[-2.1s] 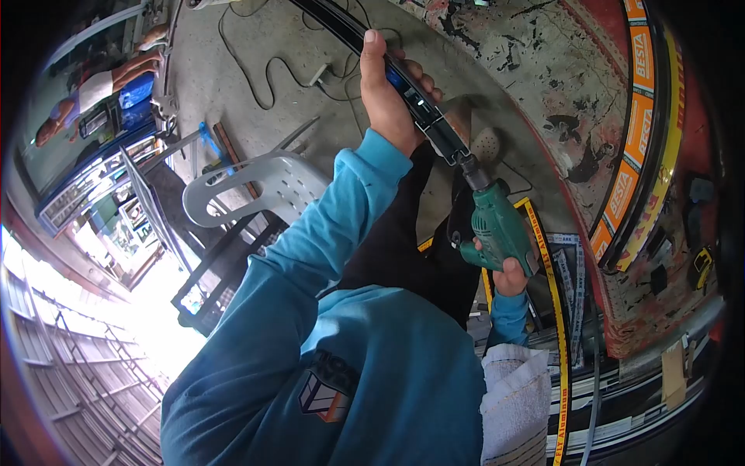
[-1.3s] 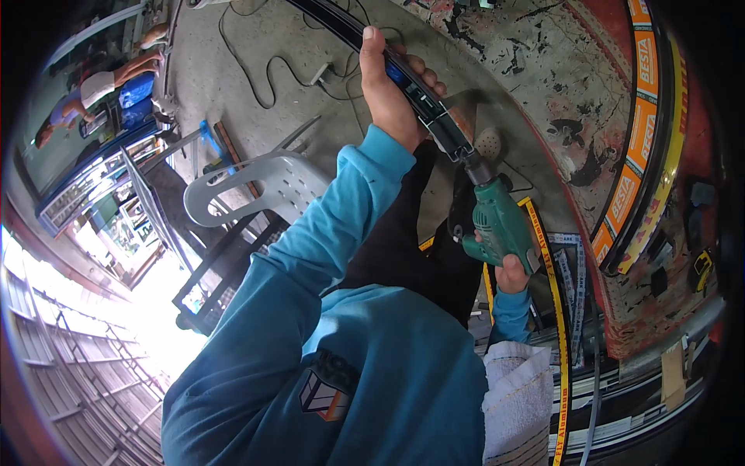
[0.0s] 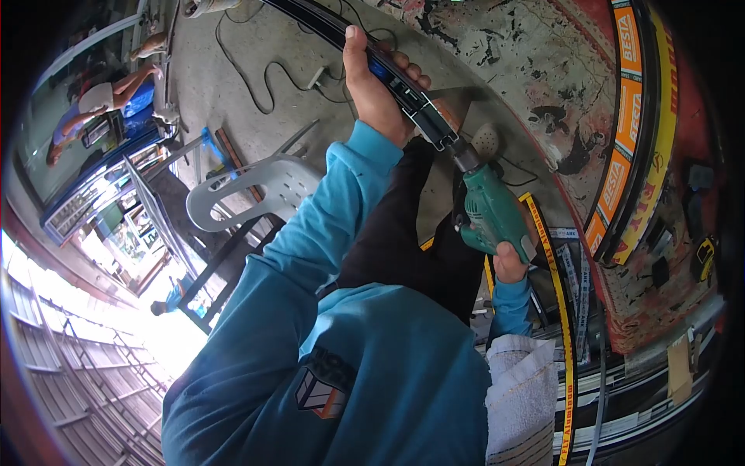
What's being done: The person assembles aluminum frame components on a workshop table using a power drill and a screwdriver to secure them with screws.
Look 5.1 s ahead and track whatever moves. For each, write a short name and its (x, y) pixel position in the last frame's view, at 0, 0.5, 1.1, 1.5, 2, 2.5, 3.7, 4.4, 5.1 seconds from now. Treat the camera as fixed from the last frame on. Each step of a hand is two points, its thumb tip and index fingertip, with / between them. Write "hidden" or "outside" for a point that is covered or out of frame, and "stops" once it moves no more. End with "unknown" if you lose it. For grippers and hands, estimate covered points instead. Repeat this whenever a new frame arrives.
green power drill: (494, 209) (491, 210) (486, 212) (484, 213) (480, 211) (480, 208) (466, 208) (477, 222) (486, 232)
three-sided black aluminum frame: (352, 37) (348, 41) (342, 43) (339, 44) (335, 42) (332, 41) (326, 46) (334, 42) (332, 46)
right hand: (502, 245)/(505, 194) (499, 246)/(499, 195) (497, 245)/(491, 197) (490, 247)/(494, 197) (490, 247)/(486, 198) (492, 243)/(492, 193) (462, 248)/(491, 190) (479, 266)/(501, 206) (507, 264)/(484, 220)

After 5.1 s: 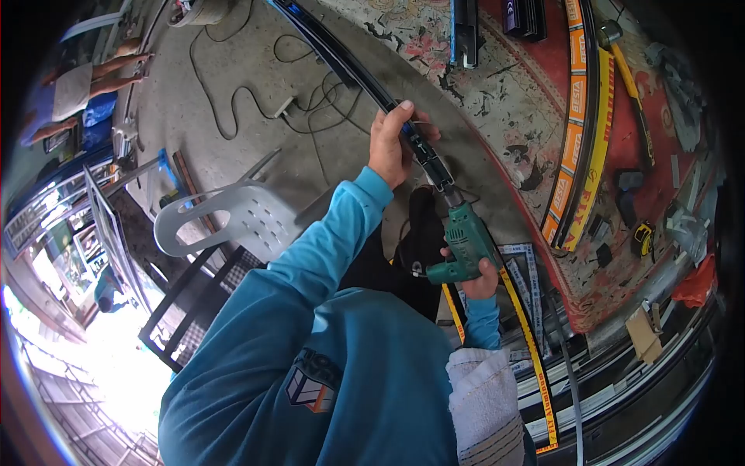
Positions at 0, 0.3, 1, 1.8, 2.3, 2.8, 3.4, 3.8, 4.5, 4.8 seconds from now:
green power drill: (467, 239) (462, 231) (438, 221) (422, 216) (429, 224) (434, 231) (442, 222) (443, 219) (468, 232) (470, 238)
three-sided black aluminum frame: (368, 84) (364, 78) (351, 72) (320, 73) (330, 73) (337, 68) (345, 67) (349, 58) (363, 76) (361, 77)
left hand: (405, 102)/(410, 110) (398, 90)/(402, 101) (351, 78)/(377, 84) (314, 81)/(343, 84) (330, 80)/(361, 83) (341, 77)/(371, 85) (348, 71)/(376, 79) (353, 65)/(374, 78) (368, 91)/(400, 91) (392, 108)/(402, 95)
right hand: (488, 260)/(463, 231) (466, 264)/(472, 223) (437, 251)/(462, 203) (423, 243)/(446, 194) (425, 257)/(450, 204) (436, 266)/(457, 212) (467, 243)/(437, 215) (440, 251)/(469, 198) (479, 264)/(475, 223) (480, 269)/(482, 227)

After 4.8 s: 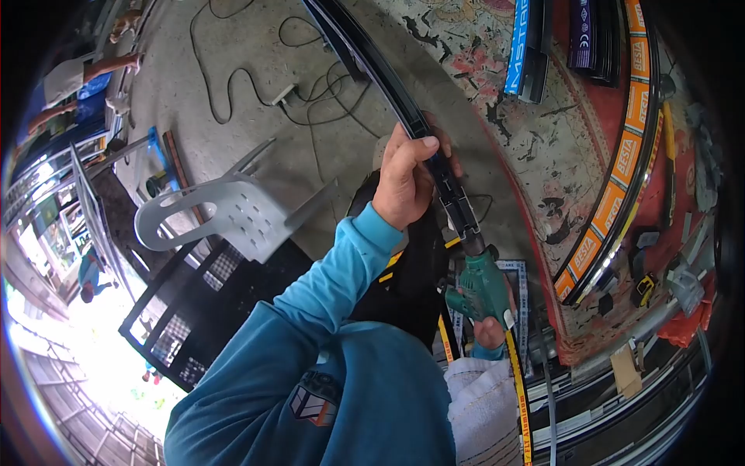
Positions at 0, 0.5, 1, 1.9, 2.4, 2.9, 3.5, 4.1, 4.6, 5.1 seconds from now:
green power drill: (482, 283) (460, 338) outside outside outside outside (578, 410) (630, 312) (615, 341) (615, 341)
three-sided black aluminum frame: (391, 89) (204, 77) hidden hidden hidden hidden hidden (28, 247) hidden hidden
left hand: (427, 138)/(437, 119) (181, 102)/(265, 76) unknown
right hand: (489, 321)/(494, 270) (465, 380)/(480, 320) outside outside/(517, 440) outside/(531, 437) outside/(534, 443) (563, 428)/(578, 398) (612, 292)/(629, 323) outside outside/(516, 461)

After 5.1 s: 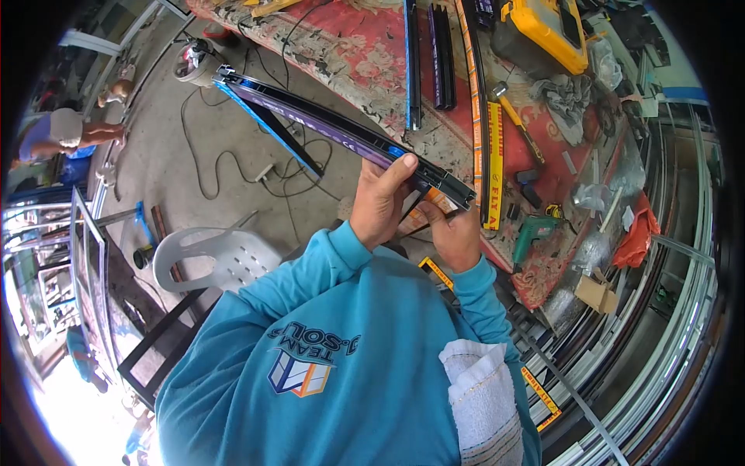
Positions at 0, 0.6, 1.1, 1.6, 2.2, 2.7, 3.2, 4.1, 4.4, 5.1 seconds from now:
green power drill: (531, 233) (531, 233) (531, 233) (531, 233) (531, 233) (531, 233) (531, 233) (531, 233) (541, 225) (498, 269)
three-sided black aluminum frame: (335, 128) (307, 131) (261, 119) (244, 105) (232, 97) (203, 113) (182, 108) (237, 114) (269, 109) (338, 107)
left hand: (408, 158)/(409, 149) (377, 161)/(372, 155) (333, 147)/(333, 139) (273, 116)/(296, 115) (220, 97)/(256, 95) (180, 109)/(208, 113) (145, 110)/(177, 111) (216, 110)/(241, 116) (248, 111)/(277, 114) (327, 114)/(355, 127)
right hand: (418, 205)/(439, 187) (390, 208)/(419, 186) (357, 196)/(387, 162) (329, 184)/(361, 132) (375, 217)/(399, 155) (438, 236)/(460, 198) (438, 234)/(458, 195) (526, 259)/(544, 258) (521, 222)/(554, 229) (486, 295)/(515, 270)

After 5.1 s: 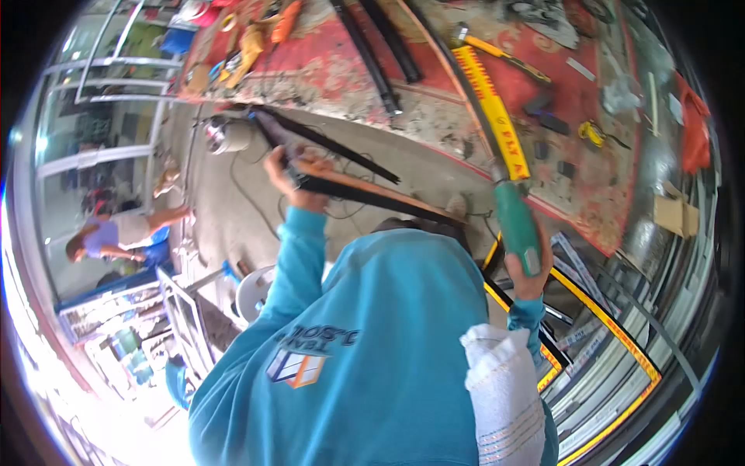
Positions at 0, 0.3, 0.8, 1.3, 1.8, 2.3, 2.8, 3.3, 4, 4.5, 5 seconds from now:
green power drill: (516, 221) (441, 237) (472, 148) (334, 252) (371, 271) (422, 285) (420, 293) (399, 297) (376, 288) (369, 292) (367, 291)
three-sided black aluminum frame: (279, 140) (286, 134) (249, 143) (238, 153) (248, 175) (274, 167) (276, 177) (263, 179) (240, 187) (247, 178) (244, 180)
left hand: (273, 150)/(304, 146) (285, 140)/(311, 141) (254, 156)/(277, 147) (245, 161)/(268, 152) (262, 183)/(284, 175) (298, 182)/(318, 173) (298, 193)/(308, 180) (284, 198)/(292, 181) (257, 201)/(267, 181) (267, 194)/(278, 179) (261, 195)/(279, 181)
right hand: (506, 257)/(536, 215) (446, 272)/(459, 221) (511, 193)/(462, 126) (341, 288)/(339, 224) (383, 307)/(375, 250) (433, 314)/(430, 268) (418, 328)/(431, 277) (395, 331)/(410, 280) (372, 329)/(391, 266) (364, 328)/(381, 271) (363, 325)/(376, 271)

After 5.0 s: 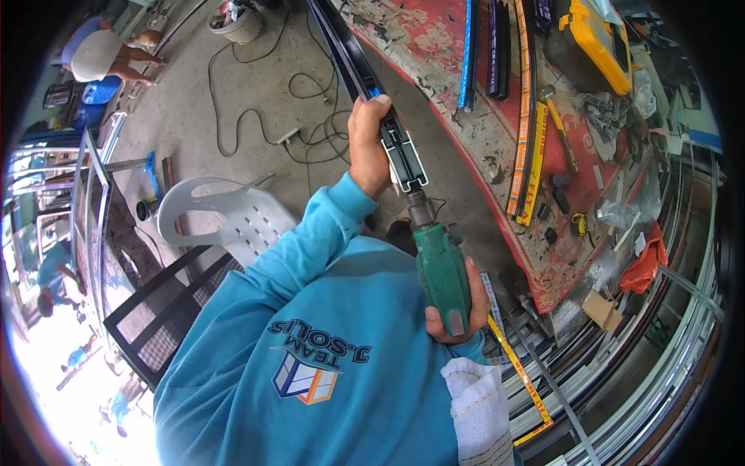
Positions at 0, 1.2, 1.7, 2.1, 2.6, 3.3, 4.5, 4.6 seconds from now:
green power drill: (441, 274) (422, 268) (407, 259) (412, 261) (436, 269) (537, 275) (563, 272) (563, 273)
three-sided black aluminum frame: (354, 64) (362, 68) (350, 73) (353, 76) (355, 96) (378, 102) (560, 99) (556, 102)
left hand: (374, 98)/(390, 97) (377, 97)/(392, 110) (368, 98)/(383, 120) (372, 103)/(384, 122) (378, 123)/(393, 136) (389, 137)/(403, 140) (519, 197)/(495, 163) (516, 205)/(492, 169)
right hand: (429, 310)/(473, 260) (409, 297)/(454, 254) (398, 285)/(436, 240) (402, 288)/(440, 241) (426, 305)/(462, 257) (525, 290)/(549, 278) (546, 270)/(567, 280) (544, 272)/(565, 282)

